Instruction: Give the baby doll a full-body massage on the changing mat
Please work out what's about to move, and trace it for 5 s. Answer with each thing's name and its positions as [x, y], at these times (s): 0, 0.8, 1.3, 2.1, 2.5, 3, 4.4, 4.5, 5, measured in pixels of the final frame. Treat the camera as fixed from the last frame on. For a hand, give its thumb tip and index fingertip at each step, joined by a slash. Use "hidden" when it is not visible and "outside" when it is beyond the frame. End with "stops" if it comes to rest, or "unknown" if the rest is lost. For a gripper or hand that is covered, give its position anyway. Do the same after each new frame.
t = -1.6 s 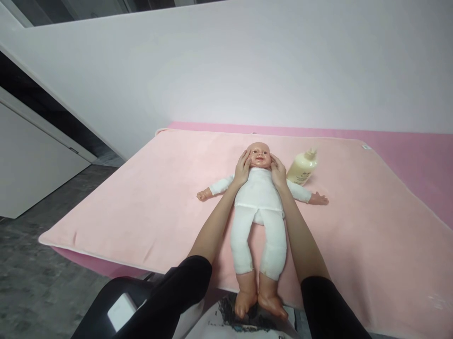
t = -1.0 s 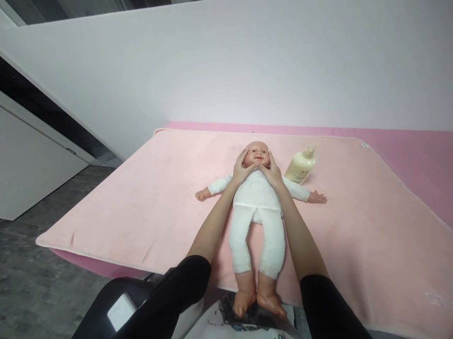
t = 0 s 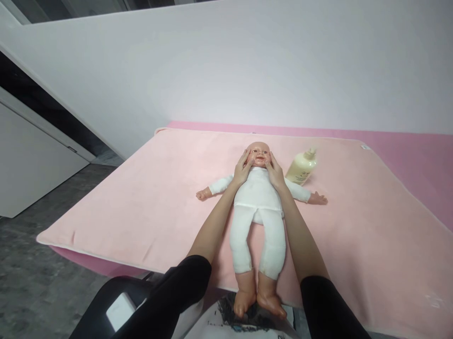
left hand: [254, 159]/[251, 149] [248, 156]/[250, 150] [256, 161]/[242, 147] [253, 159]/[249, 149] [240, 157]/[235, 149] [290, 158]/[309, 164] [293, 147]/[315, 155] stops
right hand: [266, 159]/[271, 151] [270, 158]/[269, 151] [259, 165]/[268, 153] [266, 160]/[269, 152] [278, 148]/[270, 137] [331, 139]/[315, 143] [312, 143]/[306, 142] [313, 142]/[309, 137] [313, 145]/[304, 148]

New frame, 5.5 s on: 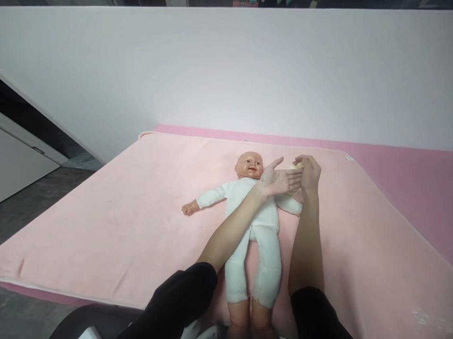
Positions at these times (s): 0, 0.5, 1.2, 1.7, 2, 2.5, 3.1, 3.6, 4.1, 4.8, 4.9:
left hand: [286, 162]/[307, 169] [290, 186]/[295, 179] [249, 217]/[254, 200] [243, 209]/[242, 190] [243, 209]/[242, 190] [242, 208]/[242, 190] [242, 209]/[244, 193] [250, 224]/[262, 230] [266, 237]/[280, 229] [251, 206]/[252, 191] [250, 204]/[248, 188]
right hand: [306, 158]/[297, 161] [306, 159]/[296, 160] [368, 164]/[332, 164] [244, 224]/[242, 210] [238, 216]/[238, 195] [241, 207]/[241, 189] [252, 192]/[260, 179] [256, 190]/[259, 180] [262, 188]/[259, 180] stops

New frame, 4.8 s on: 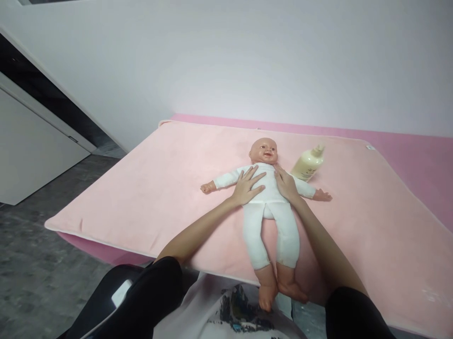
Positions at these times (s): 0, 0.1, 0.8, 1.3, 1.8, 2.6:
left hand: [265, 187]/[265, 174] [263, 185]/[262, 170] [255, 180]/[259, 170] [251, 176]/[255, 168] [253, 177]/[256, 168] [256, 178]/[260, 172]
right hand: [276, 171]/[272, 165] [276, 171]/[272, 165] [265, 207]/[256, 203] [252, 194]/[248, 181] [253, 185]/[253, 172] [261, 177]/[270, 166]

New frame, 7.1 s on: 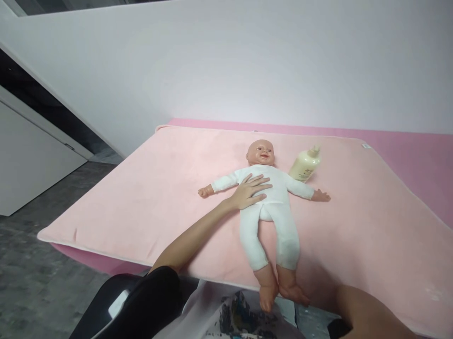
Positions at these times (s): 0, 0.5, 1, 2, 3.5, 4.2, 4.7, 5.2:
left hand: [267, 196]/[273, 187] [267, 197]/[273, 187] [266, 196]/[272, 187] [251, 190]/[261, 193] [262, 183]/[254, 168] [244, 189]/[233, 174] [223, 194]/[221, 178] [210, 175]/[213, 171]

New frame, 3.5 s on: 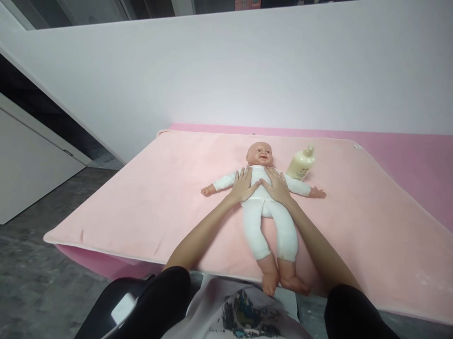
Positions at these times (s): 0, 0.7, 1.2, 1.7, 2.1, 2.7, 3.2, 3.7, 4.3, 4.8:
left hand: [261, 182]/[253, 169] [245, 188]/[233, 174] [224, 194]/[222, 178] [212, 175]/[215, 172] [208, 173]/[212, 174] [206, 170]/[208, 168] [218, 174]/[210, 166] [224, 175]/[216, 170] [244, 180]/[251, 172] [242, 179]/[237, 163]
right hand: [261, 179]/[263, 169] [279, 184]/[282, 179] [296, 192]/[300, 184] [323, 192]/[319, 189] [323, 194]/[318, 191] [317, 191]/[327, 188] [321, 193]/[323, 193] [314, 189]/[315, 182] [278, 184]/[269, 170] [296, 180]/[311, 175]

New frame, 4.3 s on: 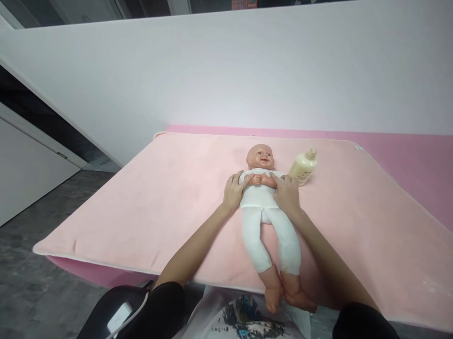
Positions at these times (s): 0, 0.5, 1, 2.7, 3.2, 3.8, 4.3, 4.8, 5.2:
left hand: [244, 184]/[251, 175] [242, 183]/[237, 166] unknown
right hand: [279, 187]/[271, 173] [298, 183]/[313, 178] [315, 187]/[330, 185] [288, 190]/[278, 178] [297, 184]/[307, 178] [290, 189]/[287, 176] [292, 185]/[301, 176] [296, 184]/[307, 173] [288, 191]/[281, 178]

